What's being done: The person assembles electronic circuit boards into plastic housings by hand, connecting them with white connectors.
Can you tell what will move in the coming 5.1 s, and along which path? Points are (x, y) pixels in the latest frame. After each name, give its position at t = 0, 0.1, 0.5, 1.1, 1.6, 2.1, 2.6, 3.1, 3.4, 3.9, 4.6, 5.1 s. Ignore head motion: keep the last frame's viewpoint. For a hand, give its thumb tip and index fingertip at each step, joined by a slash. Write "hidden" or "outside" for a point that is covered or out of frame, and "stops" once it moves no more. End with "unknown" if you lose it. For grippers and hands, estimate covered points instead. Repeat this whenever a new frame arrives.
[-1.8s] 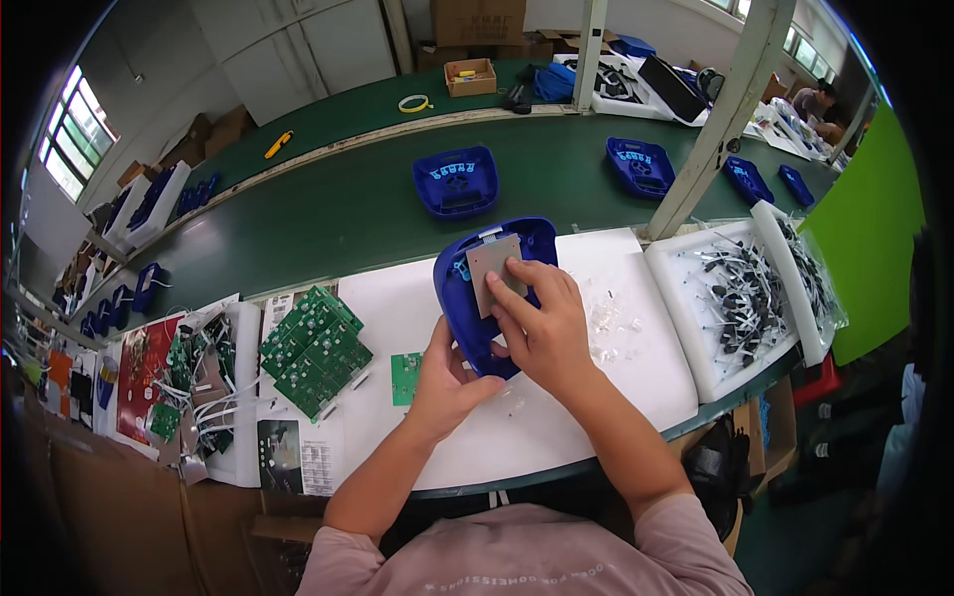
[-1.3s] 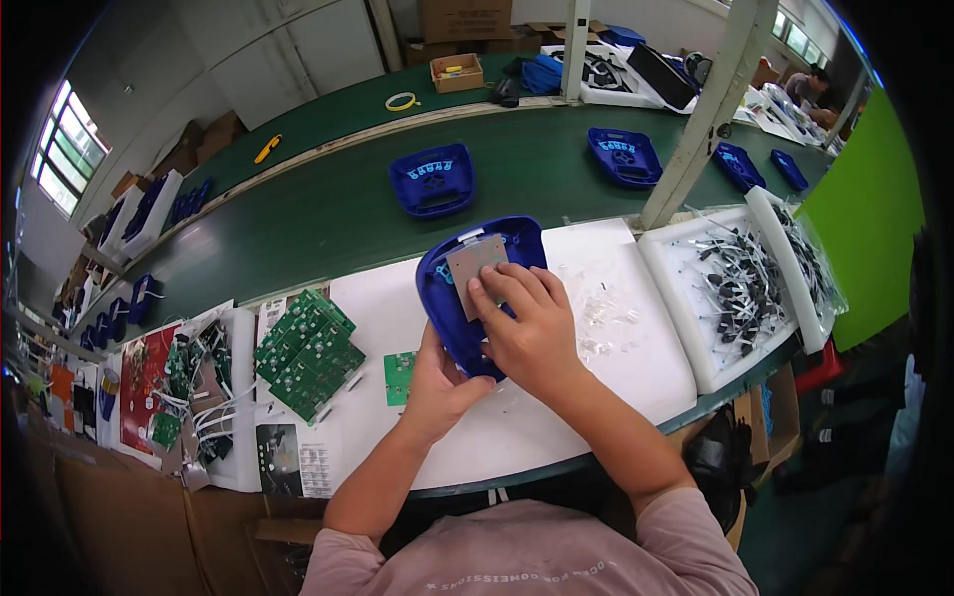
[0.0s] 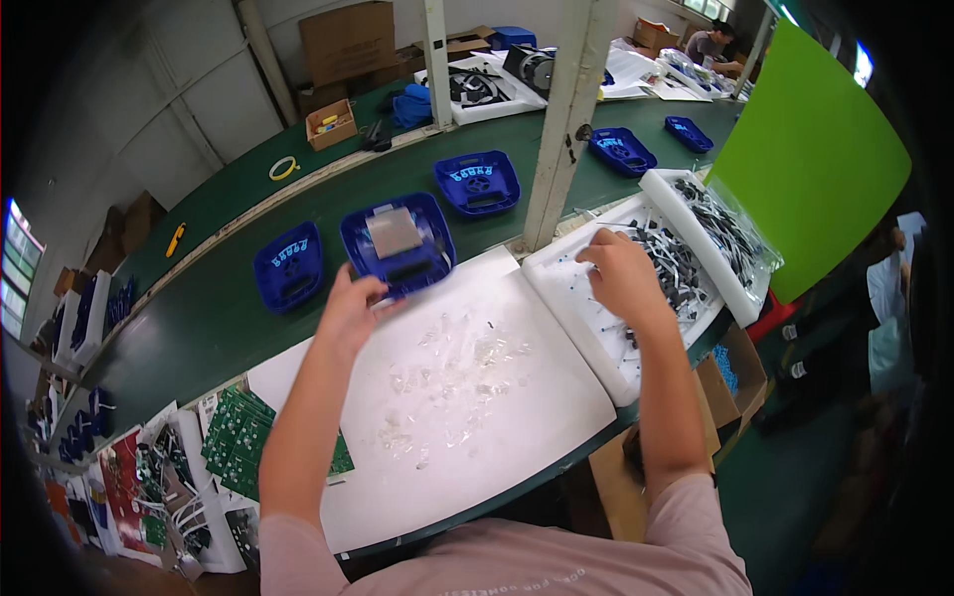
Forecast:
blue plastic housing: (398, 246) (385, 227) (376, 224) (220, 310) stops
circuit board with tan back: (394, 231) (380, 215) (369, 215) (218, 299) stops
green circuit board with tan back: (337, 454) (337, 454) (337, 454) (356, 440) (361, 427) (363, 408) (354, 423) (361, 421) (368, 417) (367, 423) (369, 424) (369, 432)
white cable with black connector: hidden hidden hidden (502, 373) (460, 397) (425, 417) (412, 392) (411, 399) (404, 402) (417, 390) (419, 393) (418, 399)
white cable with black connector: hidden hidden hidden (486, 396) (457, 417) (430, 436) hidden hidden hidden hidden hidden hidden
left hand: (381, 287)/(371, 258) (372, 261)/(369, 237) (359, 249)/(351, 244) (358, 446)/(344, 422) (381, 422)/(366, 403) (378, 403)/(366, 382) (369, 406)/(345, 396) (377, 411)/(350, 399) (381, 416)/(357, 405) (380, 407)/(358, 402) (384, 409)/(362, 405) (386, 414)/(361, 409)
right hand: (594, 267)/(582, 262) (598, 275)/(589, 273) (593, 272)/(594, 267) (516, 349)/(508, 339) (385, 404)/(387, 398) (404, 386)/(407, 382) (394, 396)/(399, 399) (389, 405)/(392, 401) (384, 397)/(386, 393) (398, 395)/(401, 393) (402, 400)/(406, 398) (399, 406)/(404, 406)

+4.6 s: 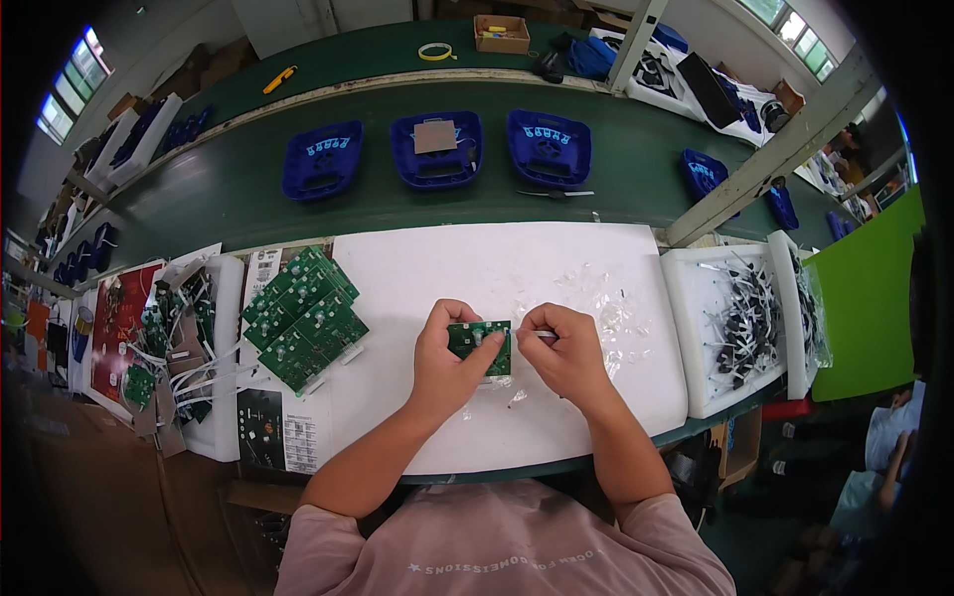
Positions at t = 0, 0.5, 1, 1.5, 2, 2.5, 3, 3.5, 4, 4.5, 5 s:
blue plastic housing: (322, 159) (322, 159) (322, 159) (322, 159) (322, 159) (322, 159) (322, 159) (322, 159) (259, 182) (321, 186) (513, 299)
green circuit board with tan back: (480, 347) (475, 355) (440, 318) (453, 311) (462, 318) (458, 317) (425, 303) (514, 357) (634, 365) (562, 296) (521, 275)
white cable with black connector: (543, 334) (540, 339) (508, 299) (498, 281) (490, 285) (483, 271) (471, 278) (492, 416) (560, 412) (524, 315) hidden
left hand: (499, 336)/(474, 323) (498, 342)/(471, 327) (437, 295)/(413, 292) (443, 286)/(421, 288) (447, 294)/(429, 297) (438, 298)/(423, 300) (425, 290)/(387, 269) (500, 366)/(518, 318) (240, 201)/(238, 211) (348, 272)/(321, 231) (511, 383)/(483, 332)
right hand: (524, 334)/(525, 334) (518, 339)/(520, 341) (544, 321)/(533, 304) (495, 363)/(502, 354) (510, 362)/(513, 362) (497, 371)/(492, 385) (556, 359)/(569, 362) (526, 330)/(489, 341) (688, 369)/(612, 323) (552, 362)/(548, 287) (491, 323)/(534, 288)

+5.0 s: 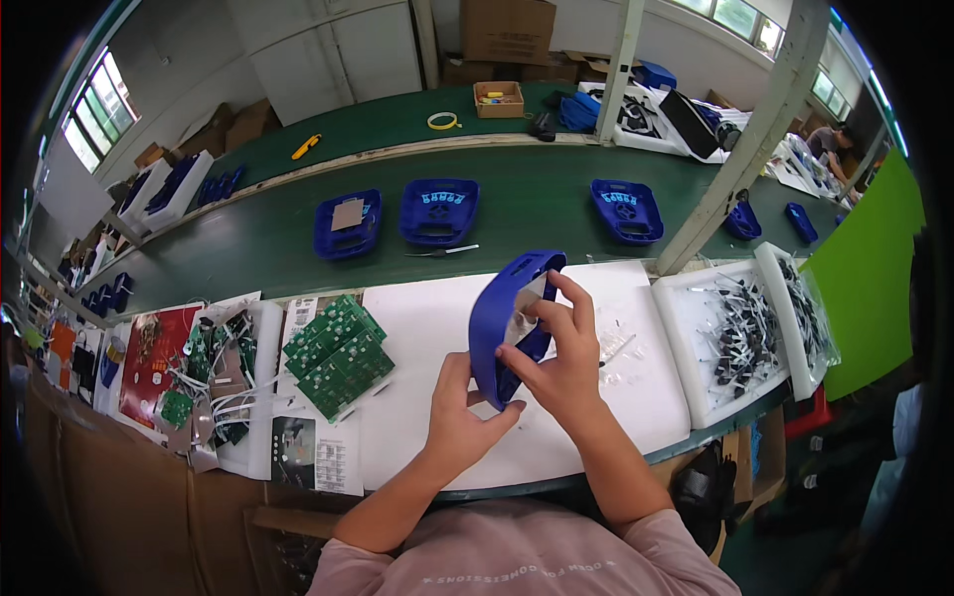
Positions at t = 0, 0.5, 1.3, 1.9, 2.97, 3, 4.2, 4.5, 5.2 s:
blue plastic housing: (511, 325) (511, 327) (512, 218) (378, 217) stops
green circuit board with tan back: (523, 313) (517, 310) (515, 204) (379, 205) stops
green circuit board with tan back: hidden hidden hidden hidden (409, 370) (416, 369) (509, 373) (489, 387) (495, 396)
white cable with black connector: hidden hidden (542, 223) (515, 214) stops
white cable with black connector: (440, 252) (440, 252) (440, 252) (440, 252) (420, 316) (423, 317) (555, 370) (554, 372) (551, 377)
left hand: (518, 403)/(491, 359) (529, 410)/(502, 343) (497, 233)/(494, 224) (397, 336)/(383, 315) (423, 380)/(409, 377) (425, 382)/(412, 379) (512, 385)/(501, 378) (500, 381)/(485, 356) (509, 384)/(497, 363)
right hand: (495, 348)/(529, 317) (520, 341)/(519, 313) (573, 367)/(570, 345) (549, 380)/(542, 367) (448, 284)/(448, 287) (467, 300)/(465, 303) (530, 361)/(533, 355) (550, 365)/(536, 368) (538, 378)/(536, 370)

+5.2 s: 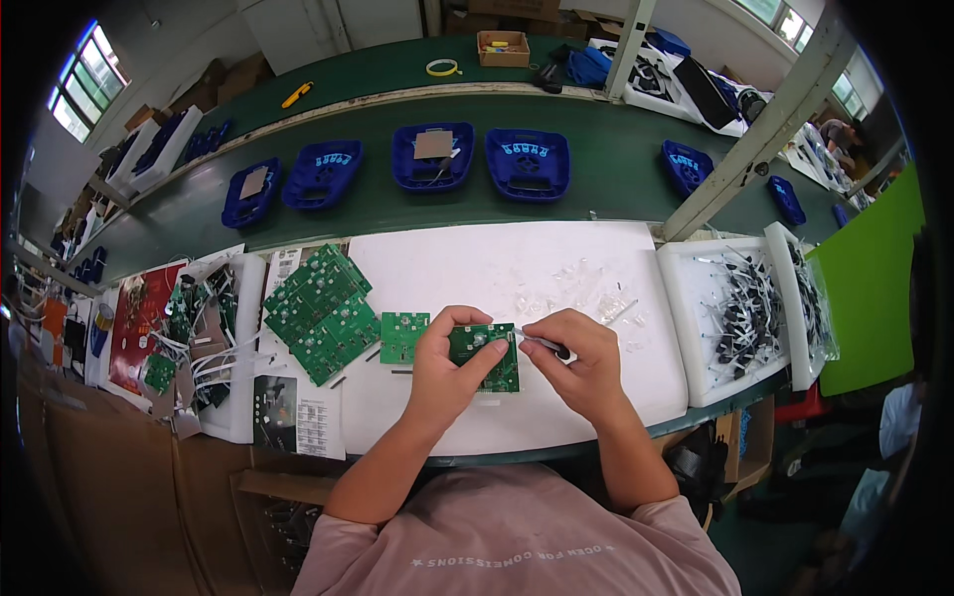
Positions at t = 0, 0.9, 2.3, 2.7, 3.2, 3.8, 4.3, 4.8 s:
blue plastic housing: (322, 174) (322, 174) (322, 174) (322, 174) (322, 174) (322, 174) (266, 201) (338, 175)
green circuit board with tan back: (484, 358) (496, 360) (468, 336) (480, 344) (430, 330) (477, 312) (584, 297) (596, 288)
white cable with black connector: (549, 346) (551, 348) (476, 260) (490, 295) (496, 316) (481, 381) (520, 348) (528, 310)
left hand: (500, 345)/(488, 322) (513, 350)/(495, 337) (452, 295)/(442, 294) (475, 310)/(454, 306) (456, 321)/(430, 275) (461, 277)/(474, 204) (248, 215)/(241, 216) (340, 225)/(316, 195)
right hand: (532, 340)/(530, 332) (530, 344)/(535, 343) (497, 376)/(496, 376) (522, 375)/(520, 384) (568, 352)/(581, 353) (541, 297)/(498, 309) (647, 309)/(580, 285) (651, 305)/(592, 269)

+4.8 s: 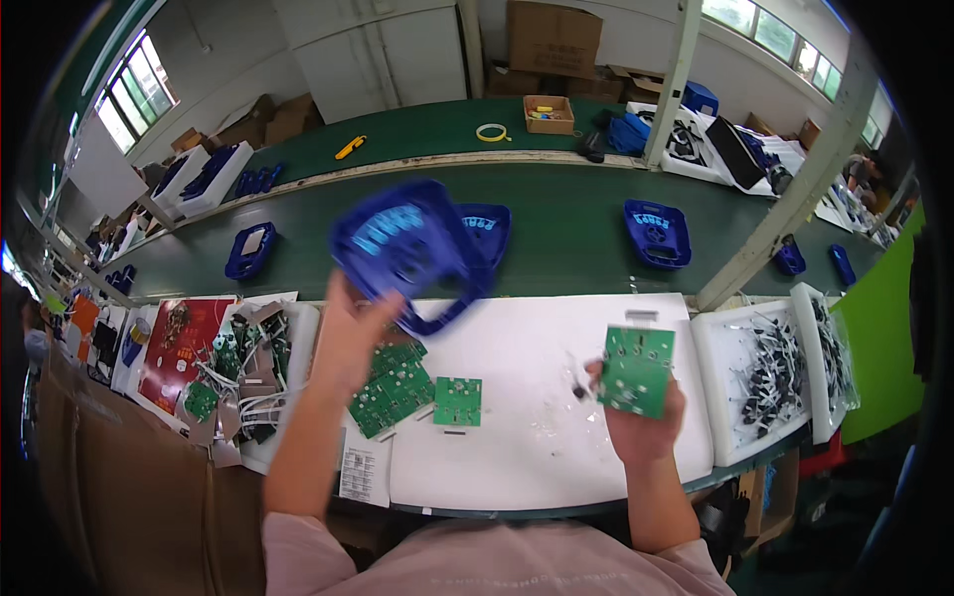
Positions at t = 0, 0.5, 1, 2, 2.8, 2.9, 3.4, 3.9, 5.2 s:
blue plastic housing: (410, 256) (583, 386) (591, 393) (535, 239) (525, 259) stops
green circuit board with tan back: (637, 370) (598, 371) (591, 372) (534, 226) (526, 247) stops
green circuit board: (458, 401) (458, 401) (458, 401) (458, 401) (470, 397) (491, 398) (528, 414) (533, 423) (528, 434)
white cable with black connector: (636, 394) (636, 394) (636, 394) (638, 393) (612, 400) (565, 390) (566, 408) (590, 414) (587, 420)
white cable with black connector: (580, 390) hidden hidden (574, 253) (545, 252) stops
left hand: (401, 296)/(375, 261) (568, 437)/(536, 375) (553, 428)/(527, 370) (498, 236)/(496, 224) (463, 409)/(463, 378) (486, 413)/(482, 385) (536, 418)/(537, 398) (541, 417)/(534, 389) (547, 421)/(534, 406)
right hand: (681, 379)/(631, 346) (557, 386)/(585, 368) (554, 389)/(557, 354) (654, 395)/(652, 381) (611, 394)/(607, 384) (563, 403)/(562, 398) (547, 399)/(554, 395) (571, 407)/(568, 408) (567, 416)/(571, 415)

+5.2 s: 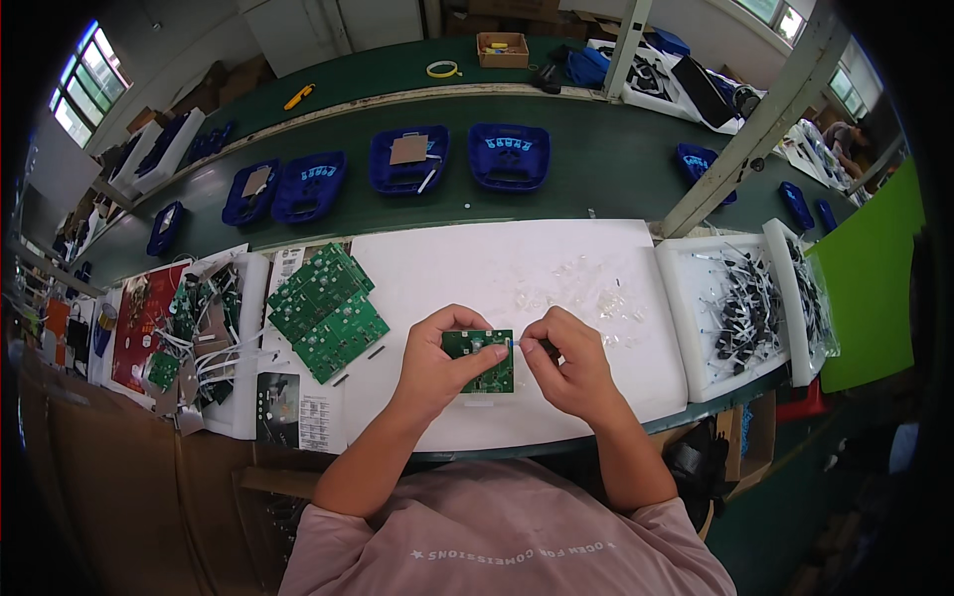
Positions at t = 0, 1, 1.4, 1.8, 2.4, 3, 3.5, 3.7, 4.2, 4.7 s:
blue plastic housing: (309, 186) (309, 186) (309, 186) (309, 186) (309, 186) (309, 186) (309, 186) (309, 186) (274, 201) (293, 192)
green circuit board: (479, 361) (482, 362) (477, 364) (461, 339) (455, 328) (435, 323) (459, 332) (477, 325) (576, 313) (543, 267)
white cable with black connector: (546, 347) (543, 349) (532, 343) (499, 298) (466, 278) (461, 275) (478, 366) (506, 374) (544, 384) (524, 299)
left hand: (503, 350)/(488, 334) (505, 351)/(489, 335) (502, 349)/(485, 336) (475, 312)/(452, 311) (447, 294)/(429, 302) (454, 304)/(424, 295) (473, 340)/(487, 288) (467, 279)/(465, 208) (255, 222)/(249, 225) (298, 247)/(285, 214)
right hand: (524, 345)/(528, 343) (522, 343)/(529, 342) (522, 343)/(524, 337) (500, 385)/(504, 380) (484, 387)/(489, 388) (556, 347)/(555, 358) (527, 312)/(524, 296) (530, 285)/(494, 309) (650, 334)/(569, 299) (561, 342)/(549, 285)

